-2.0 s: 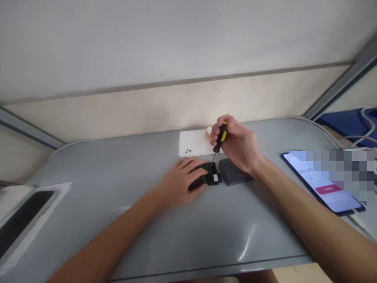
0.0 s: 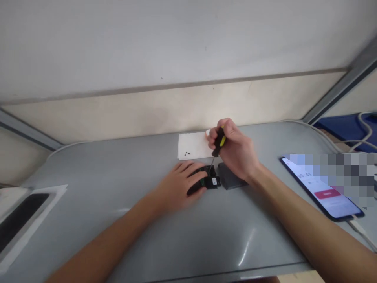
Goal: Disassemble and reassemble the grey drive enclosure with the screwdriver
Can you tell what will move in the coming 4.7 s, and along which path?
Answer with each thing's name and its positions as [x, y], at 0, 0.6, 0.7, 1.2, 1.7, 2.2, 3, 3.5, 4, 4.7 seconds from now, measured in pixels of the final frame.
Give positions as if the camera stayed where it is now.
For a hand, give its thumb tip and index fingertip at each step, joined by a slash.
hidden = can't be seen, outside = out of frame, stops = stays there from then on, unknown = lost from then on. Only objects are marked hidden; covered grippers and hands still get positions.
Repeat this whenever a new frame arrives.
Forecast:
black and yellow screwdriver: [217, 149] [215, 147] [216, 147] [216, 146] [217, 144] [215, 149] [216, 149] [224, 143] [217, 151] [223, 144]
left hand: [204, 187]/[209, 177] [205, 187]/[209, 177] [205, 187]/[209, 177] [204, 188]/[208, 179] [204, 185]/[207, 170] [197, 173]/[199, 176] [201, 175]/[203, 176] [205, 177]/[203, 177] stops
right hand: [228, 115]/[222, 130] [224, 118]/[215, 129] [226, 116]/[214, 127] [231, 113]/[217, 128] [230, 115]/[223, 130] [228, 117]/[221, 134] [228, 118]/[223, 133] [241, 112]/[237, 126] [225, 119]/[222, 134] [239, 111]/[236, 126]

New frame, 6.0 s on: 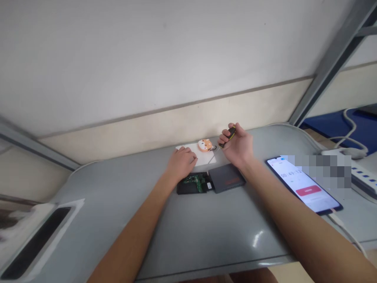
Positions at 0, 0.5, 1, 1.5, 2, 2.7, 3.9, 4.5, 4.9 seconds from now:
black and yellow screwdriver: [223, 143] [224, 140] [215, 160] [218, 152] [220, 152] [225, 159] [219, 158] stops
green circuit board: [201, 182] [201, 183] [197, 180] [197, 181] [208, 209] [205, 205] stops
grey enclosure cover with red lettering: [227, 178] [227, 178] [227, 178] [227, 178] [227, 178] [227, 179] [215, 176] stops
left hand: [196, 158]/[195, 160] [205, 195]/[204, 170] [202, 190]/[199, 168] [202, 187]/[202, 167] [215, 223]/[219, 198] [177, 172]/[167, 183] [177, 172]/[166, 181] [178, 169]/[167, 180] [178, 169]/[167, 180]
right hand: [234, 122]/[233, 127] [230, 118]/[228, 128] [206, 164]/[209, 166] [208, 155]/[208, 158] [209, 155]/[214, 160] [214, 171]/[220, 166] [207, 168]/[213, 168] [208, 167]/[214, 168] [210, 166]/[212, 168]

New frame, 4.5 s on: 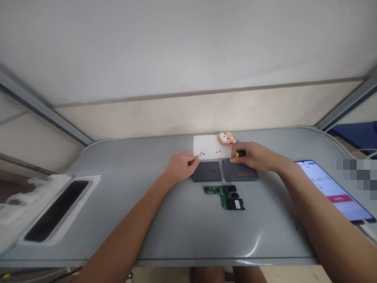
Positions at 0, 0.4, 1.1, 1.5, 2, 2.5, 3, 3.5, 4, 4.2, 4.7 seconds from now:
black and yellow screwdriver: [244, 153] [243, 153] [243, 155] [243, 152] [243, 153] [244, 153] [242, 179] [243, 191] [236, 167] [233, 168] [232, 171]
green circuit board: [227, 197] [227, 197] [227, 197] [227, 197] [227, 197] [227, 197] [227, 197] [224, 203] [217, 170] stops
left hand: [198, 158]/[187, 167] [198, 158]/[187, 167] [199, 158]/[187, 167] [199, 159]/[187, 167] [199, 159]/[187, 167] [198, 158]/[186, 167] [198, 156]/[186, 165] [192, 159]/[187, 165] [193, 165]/[192, 167] [193, 167]/[192, 168] [193, 168]/[193, 170]
right hand: [231, 160]/[237, 161] [233, 159]/[234, 161] [233, 160]/[234, 162] [234, 160]/[235, 162] [234, 160]/[236, 162] [232, 163]/[230, 163] [231, 213]/[225, 194] [237, 224]/[218, 199] [225, 178]/[216, 171] [221, 181]/[213, 174] [221, 183]/[215, 176]

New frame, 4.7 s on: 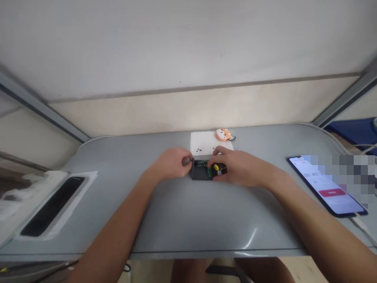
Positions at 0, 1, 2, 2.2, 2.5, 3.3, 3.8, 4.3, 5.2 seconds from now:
black and yellow screwdriver: [227, 167] [229, 161] [227, 167] [226, 168] [224, 164] [223, 169] [230, 155] [251, 135] [237, 138]
left hand: [189, 164]/[189, 166] [190, 168]/[192, 167] [189, 167]/[191, 169] [189, 167]/[191, 168] [188, 167]/[189, 169] [186, 166]/[187, 166] [215, 184]/[218, 164] [217, 181]/[219, 159] [218, 183]/[220, 158]
right hand: [216, 178]/[211, 171] [214, 174]/[213, 168] [216, 178]/[204, 157] [212, 178]/[205, 165] [209, 176]/[207, 164] [208, 182]/[205, 169] [220, 156]/[219, 155] [245, 124]/[235, 131] [251, 123]/[240, 136]

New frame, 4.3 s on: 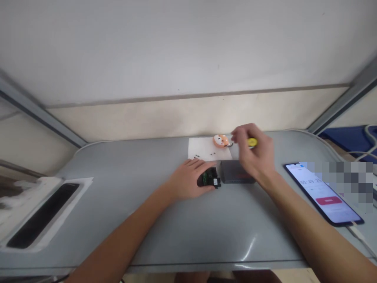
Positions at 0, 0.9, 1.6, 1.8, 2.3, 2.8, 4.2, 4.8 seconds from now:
black and yellow screwdriver: [247, 143] [235, 145] [238, 144] [238, 145] [236, 144] [235, 144] [230, 150] [235, 141]
tiny black screw: [215, 153] [215, 153] [215, 153] [215, 153] [215, 153] [215, 153] [201, 159] [206, 160]
left hand: [215, 188]/[217, 166] [216, 190]/[218, 165] [215, 188]/[217, 165] [215, 187]/[217, 165] [213, 181]/[215, 162] [202, 165]/[205, 160] [200, 160]/[200, 160] [205, 161]/[206, 162]
right hand: [242, 132]/[232, 138] [248, 130]/[238, 143] [252, 128]/[240, 142] [252, 128]/[239, 142] [249, 128]/[239, 142] [245, 128]/[237, 143] [247, 130]/[234, 147] [252, 122]/[240, 132]

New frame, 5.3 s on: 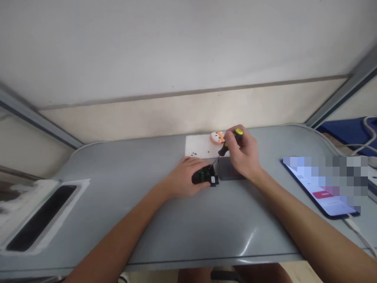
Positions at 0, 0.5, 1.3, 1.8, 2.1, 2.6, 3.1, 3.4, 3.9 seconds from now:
black and yellow screwdriver: [227, 146] [222, 153] [220, 155] [219, 153] [216, 154] [221, 151] [224, 150] [225, 148] [227, 146]
left hand: [211, 185]/[216, 166] [210, 185]/[216, 168] [211, 186]/[216, 168] [212, 186]/[216, 168] [212, 188]/[217, 169] [214, 186]/[212, 176] stops
right hand: [226, 133]/[226, 140] [218, 139]/[220, 147] [215, 144]/[218, 149] [212, 145]/[214, 150] [213, 146]/[205, 147] [217, 142]/[224, 149] [222, 133]/[230, 143] [232, 123]/[220, 134] [236, 121]/[225, 137]

